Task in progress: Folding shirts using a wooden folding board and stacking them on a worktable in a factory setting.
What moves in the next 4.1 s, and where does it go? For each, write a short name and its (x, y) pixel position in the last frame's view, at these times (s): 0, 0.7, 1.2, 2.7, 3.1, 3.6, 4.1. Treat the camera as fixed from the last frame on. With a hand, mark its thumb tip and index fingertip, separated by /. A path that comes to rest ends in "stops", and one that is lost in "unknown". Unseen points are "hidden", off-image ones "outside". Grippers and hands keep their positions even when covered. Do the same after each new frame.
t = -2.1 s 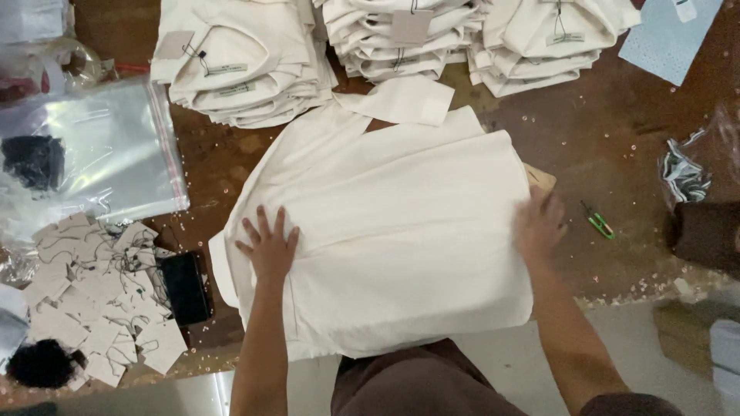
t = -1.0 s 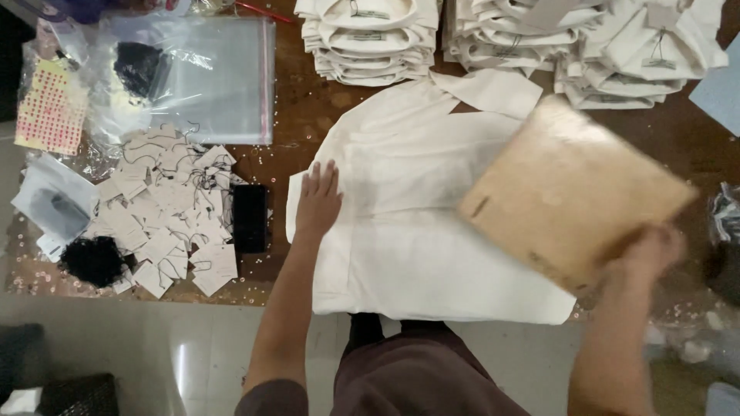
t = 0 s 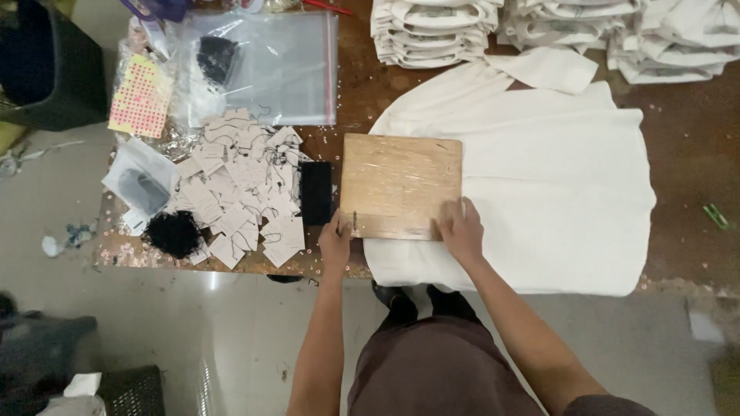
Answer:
cream long-sleeved shirt: (503, 185) (514, 190) (545, 185) (531, 153) (525, 134) (521, 149) (521, 173)
left hand: (349, 227)/(337, 212) (408, 298)/(395, 288) (406, 207)/(382, 188) (420, 208)/(413, 191) (412, 123)/(404, 111) (405, 134)/(402, 132) (400, 178)/(399, 169)
right hand: (445, 220)/(450, 201) (568, 295)/(536, 280) (621, 239)/(634, 243) (620, 180)/(622, 163) (614, 96)/(615, 90) (642, 127)/(640, 123) (578, 124)/(572, 112)

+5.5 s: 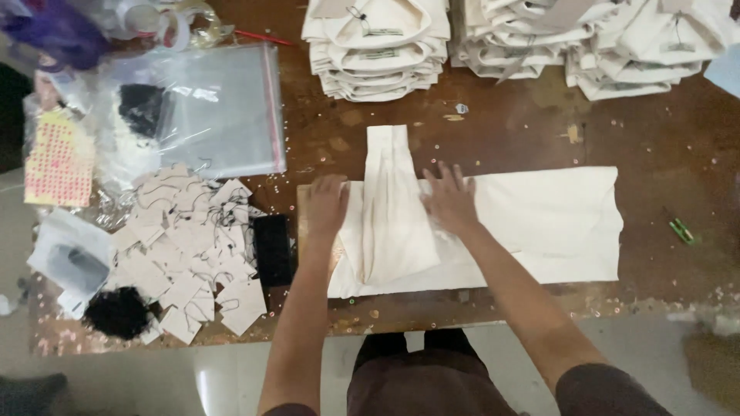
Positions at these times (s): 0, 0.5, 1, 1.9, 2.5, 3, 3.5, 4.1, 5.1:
cream long-sleeved shirt: (468, 231) (477, 231) (482, 233) (471, 234) (421, 237) (377, 251) (362, 246) (392, 258) (390, 229)
wooden folding board: (308, 225) (308, 225) (308, 225) (308, 225) (308, 225) (308, 225) (311, 227) (452, 297) (577, 183)
left hand: (347, 189)/(344, 183) (346, 180)/(334, 182) (538, 238)/(517, 219) (557, 273)/(542, 272) (534, 294)/(520, 281) (336, 298)/(340, 294) (337, 307)/(330, 311) (407, 324)/(400, 318) (409, 291)/(407, 296)
right hand: (425, 194)/(427, 172) (543, 196)/(562, 181) (633, 195)/(647, 176) (561, 213)/(543, 206) (510, 235)/(494, 234) (312, 243)/(305, 245) (371, 207)/(368, 189) (451, 237)/(445, 233) (479, 262)/(480, 234)

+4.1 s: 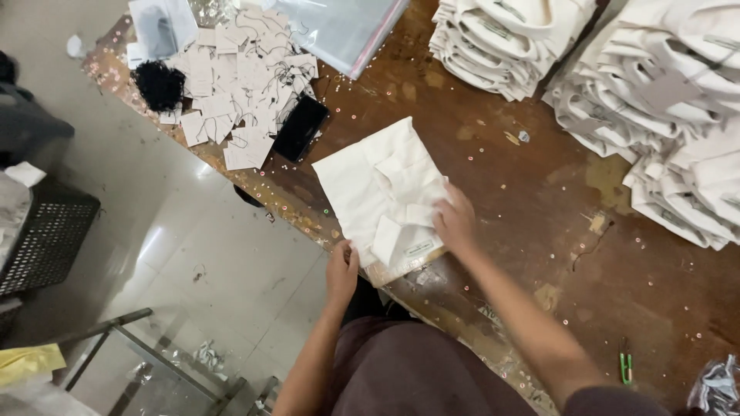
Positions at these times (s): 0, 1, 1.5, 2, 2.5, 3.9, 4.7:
cream long-sleeved shirt: (382, 196) (397, 177) (375, 131) (374, 114) (377, 118) stops
wooden folding board: (402, 268) (569, 262) stops
paper hang tag with string: hidden hidden hidden hidden (240, 69) (386, 197) (368, 193)
left hand: (354, 252)/(353, 245) (375, 233)/(370, 238) (260, 125)/(253, 119) (277, 65)/(248, 45) (234, 70)/(241, 66) (394, 181)/(410, 185) (367, 171)/(392, 169)
right hand: (438, 215)/(436, 209) (445, 242)/(463, 224) (325, 174)/(338, 149) (321, 159)/(339, 139) (327, 171)/(340, 144) (399, 207)/(388, 200) (388, 214)/(383, 217)

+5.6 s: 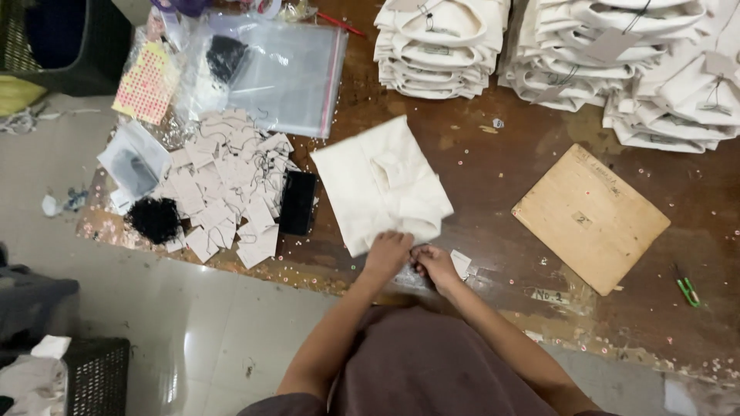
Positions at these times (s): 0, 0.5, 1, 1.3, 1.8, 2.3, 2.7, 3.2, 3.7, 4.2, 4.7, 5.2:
cream long-sleeved shirt: (382, 185) (386, 192) (390, 187) (389, 191) (390, 191) (389, 189) (391, 191) (381, 186) (451, 215) outside outside outside
paper hang tag with string: (460, 265) hidden hidden hidden (424, 273) (395, 251) (370, 234) outside outside outside outside hidden
left hand: (405, 250)/(406, 242) (411, 242)/(413, 237) (397, 216)/(398, 211) (408, 233)/(404, 215) (416, 249)/(423, 226) (419, 245)/(418, 225) (378, 238)/(369, 223) (372, 232)/(347, 236) (447, 220)/(418, 204) outside outside (495, 295)/(503, 277)
right hand: (415, 255)/(413, 253) (415, 253)/(414, 246) (431, 263)/(427, 261) (427, 270)/(428, 267) (422, 251)/(420, 247) (420, 249)/(416, 245) (416, 275)/(419, 264) (410, 165)/(426, 147) (477, 209)/(477, 208) outside outside (529, 310)/(537, 301)

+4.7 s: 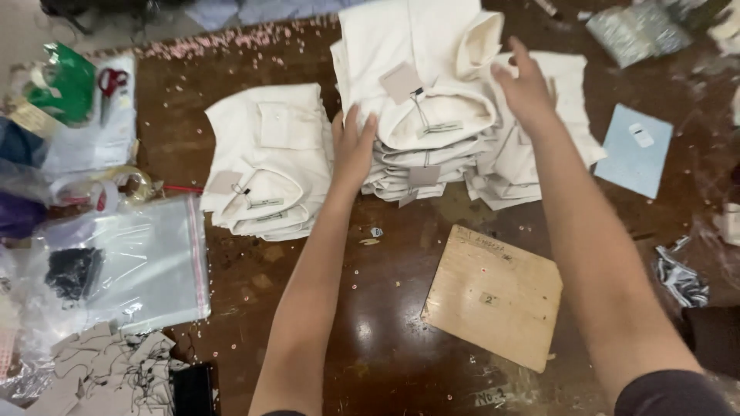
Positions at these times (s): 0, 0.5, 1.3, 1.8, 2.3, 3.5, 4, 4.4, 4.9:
cream long-sleeved shirt: (419, 64) (440, 111) stops
wooden folding board: (493, 297) (493, 297) (493, 297) (493, 297) (493, 297) (493, 297) (493, 297) (543, 244) (613, 248)
cream long-sleeved shirt: hidden hidden outside outside outside (414, 343) (414, 318) (413, 317) (421, 321)
left hand: (371, 115)/(355, 103) outside/(430, 415) outside outside outside outside (351, 313)/(337, 292) (442, 331)/(444, 311) (344, 372)/(334, 352)
right hand: (494, 65)/(507, 40) outside outside outside outside (353, 361)/(348, 338) (483, 309)/(491, 283) (538, 248)/(546, 238) (620, 251)/(636, 264)

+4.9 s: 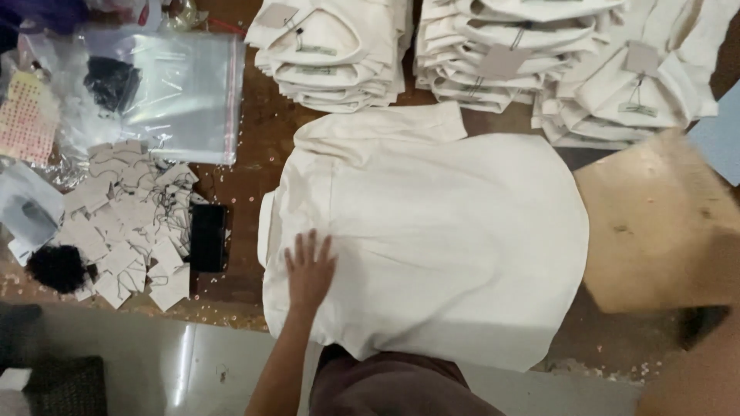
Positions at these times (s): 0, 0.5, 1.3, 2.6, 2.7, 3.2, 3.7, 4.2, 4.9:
wooden folding board: (653, 225) (377, 247) (299, 225) stops
cream long-sleeved shirt: (422, 243) (429, 244) (423, 231) (436, 223) (437, 221) (433, 227) (427, 219) (416, 249) (420, 258)
left hand: (338, 260)/(333, 239) (244, 297)/(253, 283) (232, 346)/(241, 338) (254, 328)/(244, 324) (270, 327)/(264, 317) (319, 301)/(323, 277) (309, 172)/(293, 162) (308, 213)/(297, 201) (297, 256)/(296, 253)
right hand: (663, 227)/(674, 243) (417, 230)/(423, 214) (475, 390)/(485, 388) (465, 337)/(488, 332) (366, 355)/(392, 321) (445, 281)/(461, 259) (514, 190)/(518, 179) (510, 248)/(511, 236) (409, 148)/(423, 141)

